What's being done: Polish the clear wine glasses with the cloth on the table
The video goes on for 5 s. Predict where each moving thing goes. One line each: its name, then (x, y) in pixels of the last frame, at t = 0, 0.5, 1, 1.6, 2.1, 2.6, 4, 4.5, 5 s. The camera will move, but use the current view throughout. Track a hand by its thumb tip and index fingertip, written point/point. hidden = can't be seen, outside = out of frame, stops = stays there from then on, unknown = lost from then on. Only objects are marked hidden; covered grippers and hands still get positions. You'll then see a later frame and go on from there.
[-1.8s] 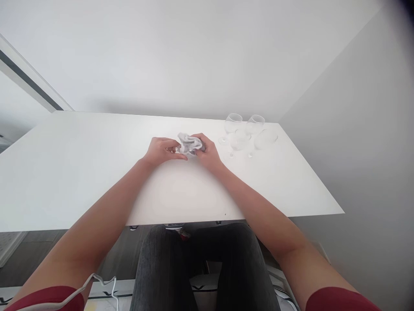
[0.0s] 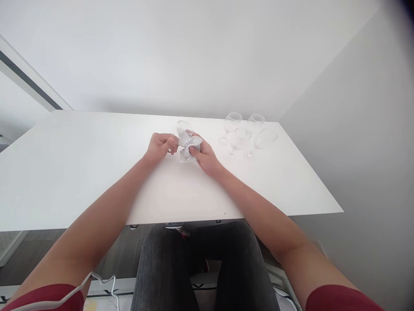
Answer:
white-grey cloth: (189, 145) (195, 139) (197, 144) (190, 148) (192, 145) (188, 149) (185, 152) (204, 135) (198, 144)
clear wine glass: (182, 135) (191, 144) (188, 145) (170, 118) (171, 125) (170, 132) (172, 140) (169, 135) (175, 146)
left hand: (176, 137)/(175, 151) (189, 154)/(179, 154) (188, 154)/(177, 150) (174, 128)/(173, 129) (181, 139)/(178, 133) (183, 146)/(172, 120) (176, 153)/(178, 134) (174, 153)/(169, 130) (175, 162)/(166, 145)
right hand: (189, 144)/(184, 132) (192, 143)/(190, 135) (194, 144)/(197, 149) (187, 151)/(190, 150) (189, 145)/(188, 140) (184, 145)/(182, 139) (179, 154)/(184, 152) (200, 138)/(199, 134) (202, 133)/(196, 136)

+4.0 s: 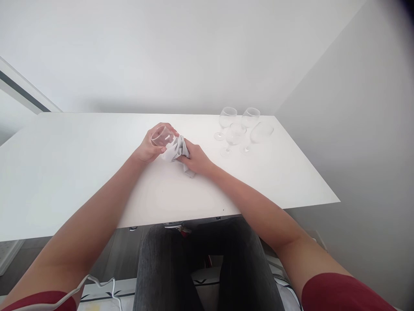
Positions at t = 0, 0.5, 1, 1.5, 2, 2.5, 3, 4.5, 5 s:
white-grey cloth: (179, 150) (198, 133) (192, 142) (193, 143) (184, 145) (182, 148) (192, 145) (236, 180) (254, 167)
clear wine glass: (164, 139) (161, 134) (168, 145) (168, 145) (160, 133) (159, 136) (160, 137) (238, 159) (257, 155)
left hand: (169, 152)/(171, 133) (168, 152)/(161, 129) (170, 162)/(159, 144) (170, 162)/(162, 146) (161, 147)/(162, 123) (159, 150)/(163, 124) (158, 148)/(164, 126) (174, 135)/(178, 139) (180, 143)/(180, 145)
right hand: (173, 153)/(178, 150) (194, 135)/(193, 131) (195, 130)/(190, 133) (193, 132)/(191, 136) (178, 145)/(180, 145) (172, 154)/(175, 150) (184, 148)/(189, 149) (232, 182)/(227, 175) (247, 170)/(250, 160)

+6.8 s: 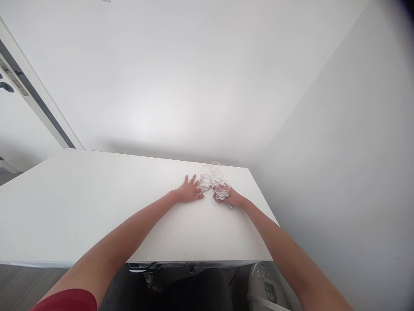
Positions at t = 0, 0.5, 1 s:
white-grey cloth: (222, 196) (221, 196) (212, 195)
clear wine glass: (222, 189) (221, 189) (212, 188)
clear wine glass: (205, 183) (204, 183) (197, 183)
clear wine glass: (206, 172) (206, 171) (197, 171)
right hand: (215, 201)/(215, 194) (215, 202)/(215, 195) (206, 201)/(206, 195)

